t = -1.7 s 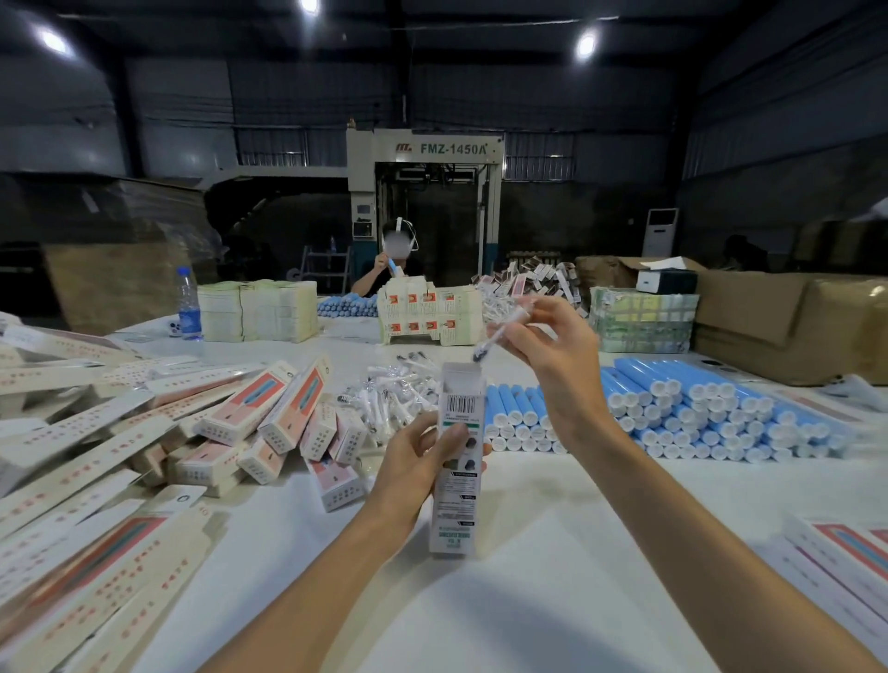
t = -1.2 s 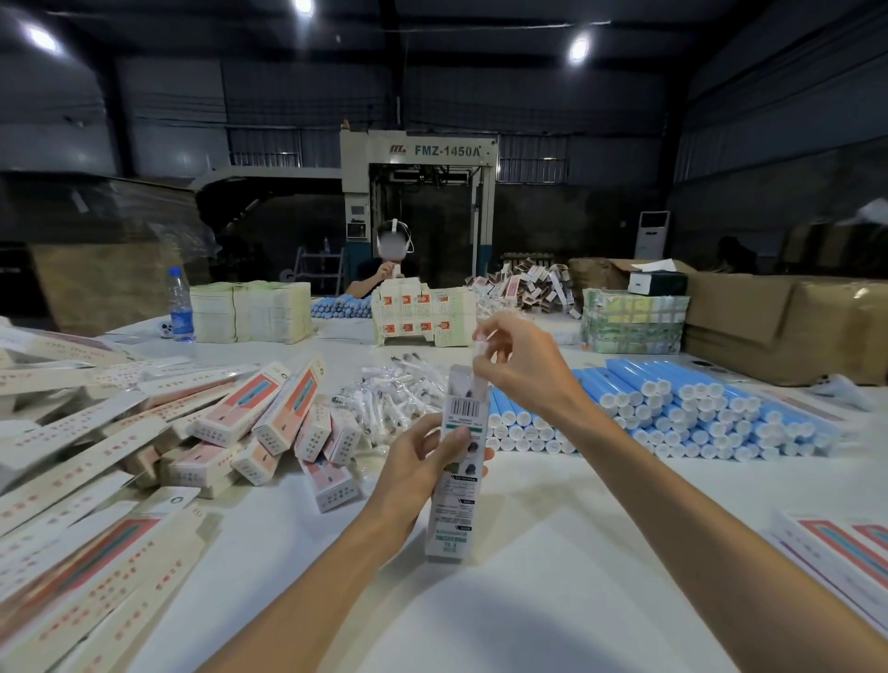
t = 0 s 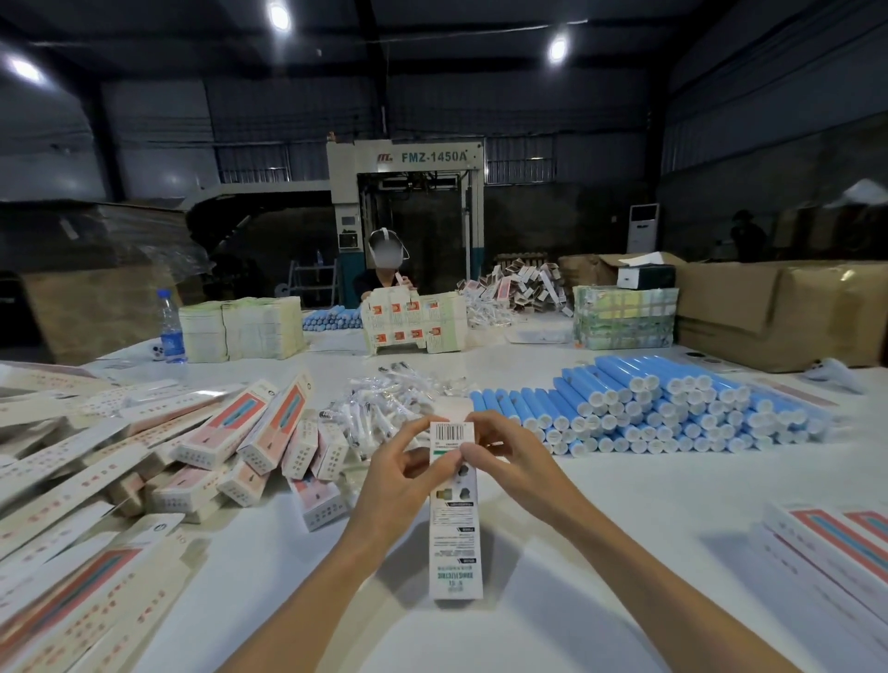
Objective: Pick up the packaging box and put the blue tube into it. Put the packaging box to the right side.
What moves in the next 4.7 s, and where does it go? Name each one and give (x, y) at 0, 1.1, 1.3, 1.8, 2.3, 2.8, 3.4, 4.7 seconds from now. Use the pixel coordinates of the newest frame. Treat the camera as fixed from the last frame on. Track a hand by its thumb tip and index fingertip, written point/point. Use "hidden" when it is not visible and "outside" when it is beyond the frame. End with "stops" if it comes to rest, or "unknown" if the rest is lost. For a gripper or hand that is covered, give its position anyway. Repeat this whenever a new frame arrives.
white and pink packaging box: (454, 509) (463, 521) (462, 522) (454, 510) (457, 511) (472, 508) (860, 467) outside
left hand: (458, 451)/(447, 417) (482, 465)/(461, 419) (483, 465)/(461, 412) (471, 454)/(456, 401) (467, 450)/(453, 416) (468, 445)/(443, 419) (578, 558)/(607, 551) (551, 532)/(564, 536)
right hand: (463, 441)/(458, 431) (489, 431)/(489, 429) (489, 435)/(483, 432) (489, 413)/(471, 415) (473, 429)/(464, 419) (484, 441)/(457, 441) (830, 465)/(820, 439) (669, 418)/(669, 441)

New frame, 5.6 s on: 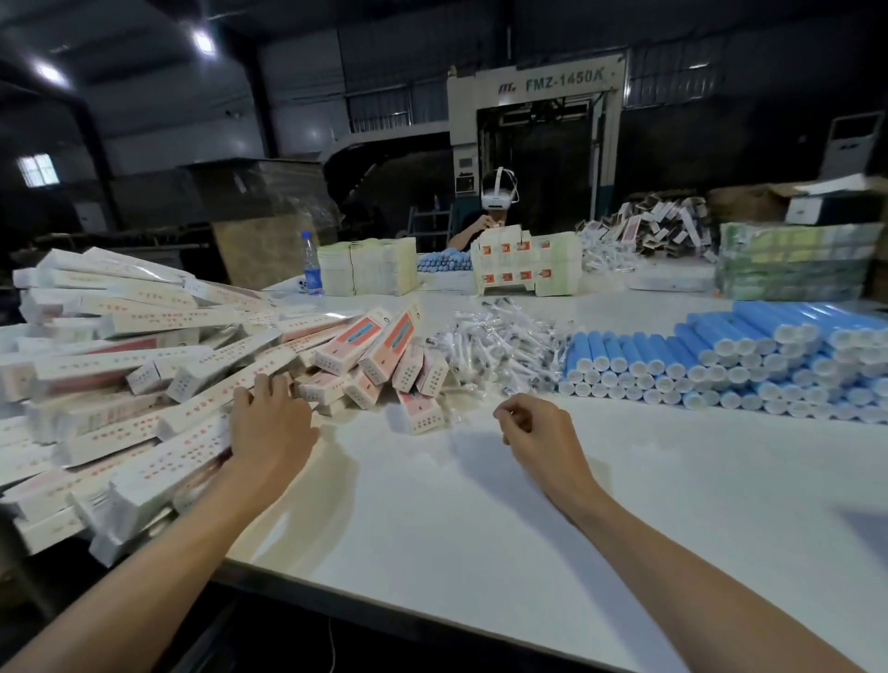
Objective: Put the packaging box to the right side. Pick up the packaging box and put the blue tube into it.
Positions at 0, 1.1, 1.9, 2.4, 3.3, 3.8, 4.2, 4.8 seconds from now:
white and pink packaging box: (173, 465) (513, 397) (544, 407) (544, 409) (471, 395) (487, 397) (509, 399) (515, 403)
blue tube: hidden (743, 328) (644, 255) (579, 284) hidden hidden hidden hidden
wrapped white toothbrush head: hidden hidden hidden hidden hidden (529, 339) (540, 277) hidden
left hand: (320, 419)/(294, 411) (490, 323)/(533, 345) (555, 362)/(552, 350) (565, 358)/(564, 344) (485, 355)/(486, 340) (495, 361)/(490, 339) (527, 365)/(523, 342) (533, 362)/(510, 317)
right hand: (504, 414)/(497, 426) (717, 330)/(720, 336) (618, 273)/(621, 262) (565, 295)/(570, 281) (458, 394)/(454, 393) (529, 376)/(516, 327) (538, 262)/(547, 233) (511, 320)/(514, 315)

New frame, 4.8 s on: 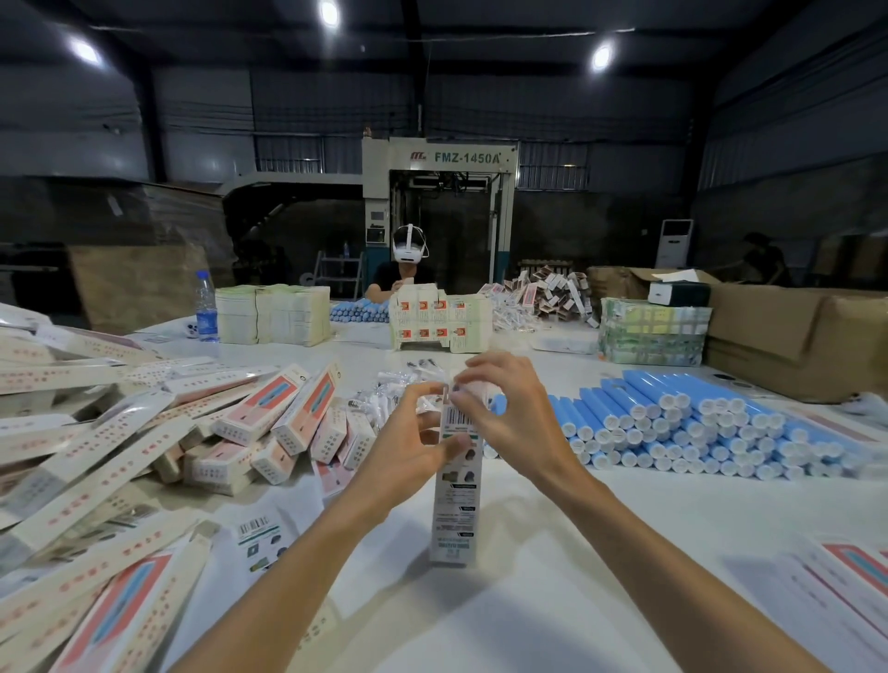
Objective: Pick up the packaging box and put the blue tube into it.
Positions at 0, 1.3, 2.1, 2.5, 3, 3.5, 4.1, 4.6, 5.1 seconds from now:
white and pink packaging box: (458, 479) (507, 498) (511, 499) (510, 501) (511, 504) (507, 510) (515, 528) (517, 523) (515, 516)
left hand: (474, 434)/(451, 389) (510, 441)/(501, 412) (516, 445)/(481, 395) (514, 445)/(501, 404) (518, 443)/(504, 403) (514, 444)/(502, 413) (518, 458)/(515, 429) (521, 449)/(511, 419) (518, 443)/(508, 416)
right hand: (455, 393)/(456, 387) (522, 399)/(519, 388) (520, 417)/(520, 409) (524, 414)/(514, 407) (528, 421)/(517, 413) (525, 416)/(514, 411) (527, 432)/(519, 430) (526, 432)/(522, 420) (524, 430)/(520, 418)

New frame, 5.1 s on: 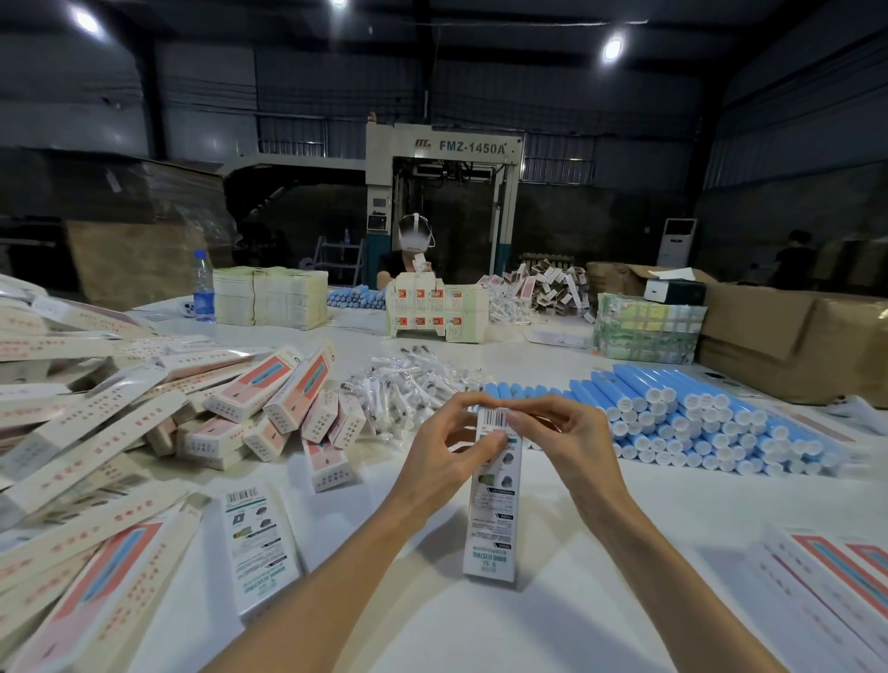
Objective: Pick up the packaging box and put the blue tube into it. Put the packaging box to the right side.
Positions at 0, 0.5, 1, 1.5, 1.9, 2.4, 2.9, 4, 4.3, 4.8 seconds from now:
white and pink packaging box: (494, 494) (535, 496) outside outside outside hidden hidden hidden hidden hidden
white and pink packaging box: (259, 544) (259, 544) (259, 544) (259, 544) (259, 544) (259, 544) (234, 537) (472, 455) (476, 447) (482, 449)
blue tube: hidden hidden hidden hidden hidden hidden hidden hidden (620, 381) (575, 331)
left hand: (503, 427)/(494, 400) (523, 433)/(506, 409) (569, 525)/(597, 525) (582, 546)/(611, 559) (573, 539)/(598, 550) (438, 496)/(436, 485) (300, 521)/(246, 449) (467, 421)/(475, 416) (468, 421)/(468, 409) (492, 426)/(476, 405)
right hand: (509, 414)/(506, 403) (549, 438)/(511, 440) outside outside outside (471, 433)/(459, 436) (446, 476)/(433, 481) (605, 380)/(610, 373) (606, 395)/(605, 382) (586, 361)/(592, 343)

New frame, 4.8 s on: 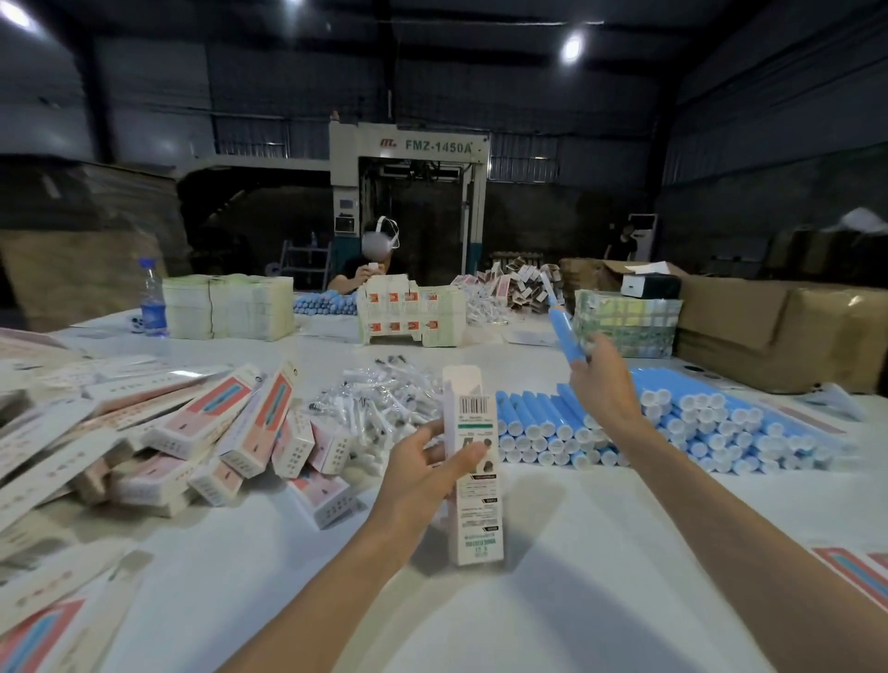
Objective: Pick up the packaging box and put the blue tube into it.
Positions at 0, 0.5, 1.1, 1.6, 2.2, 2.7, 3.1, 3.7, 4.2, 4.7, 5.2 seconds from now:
white and pink packaging box: (475, 475) (478, 491) (412, 472) (383, 467) (425, 482) (501, 481) (499, 485) (493, 487) (510, 516) (519, 523) (518, 523)
blue tube: (565, 333) (525, 358) hidden hidden hidden hidden hidden hidden hidden hidden hidden
wrapped white toothbrush head: hidden hidden hidden hidden (484, 401) (545, 368) hidden hidden hidden hidden hidden
left hand: (484, 448)/(463, 423) (491, 451)/(469, 422) (421, 439)/(408, 413) (386, 443)/(378, 419) (433, 449)/(415, 426) (516, 451)/(501, 421) (510, 450)/(497, 421) (502, 452)/(466, 387) (517, 474)/(491, 416) (527, 481)/(506, 421) (528, 481)/(501, 416)
right hand: (578, 365)/(583, 345) (510, 361)/(529, 350) (460, 392)/(459, 394) (410, 462)/(407, 436) (489, 410)/(492, 404) (553, 362)/(561, 333) (499, 374)/(510, 368) (506, 433)/(511, 395) (512, 440)/(511, 427) (535, 411)/(532, 401) (528, 412)/(527, 418)

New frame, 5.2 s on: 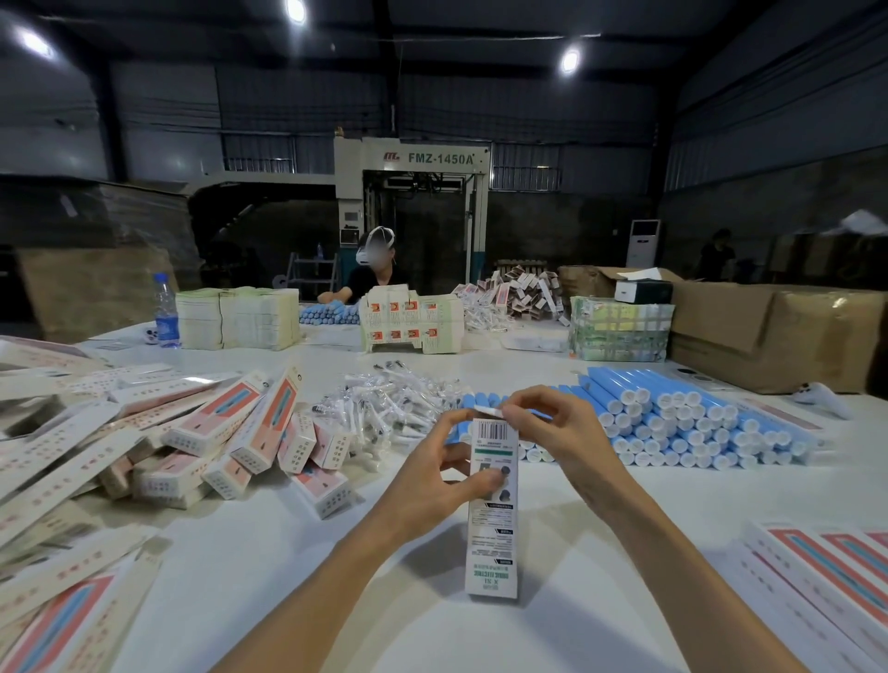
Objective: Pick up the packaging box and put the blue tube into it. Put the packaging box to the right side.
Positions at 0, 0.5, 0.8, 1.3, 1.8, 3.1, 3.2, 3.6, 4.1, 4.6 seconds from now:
white and pink packaging box: (493, 505) (494, 506) (492, 508) (489, 509) (486, 509) outside outside outside outside hidden
left hand: (505, 470)/(482, 412) (506, 475)/(469, 402) (505, 471)/(480, 404) (498, 469)/(472, 412) (497, 469)/(472, 418) (607, 549)/(619, 551) (611, 559)/(625, 566) (610, 569)/(621, 580) (567, 526)/(583, 525) (319, 519)/(310, 489)
right hand: (505, 408)/(505, 414) (506, 412)/(502, 412) (511, 415)/(498, 414) (498, 430)/(489, 417) (496, 428)/(487, 416) outside outside outside (664, 448)/(660, 464) (415, 485)/(410, 496)

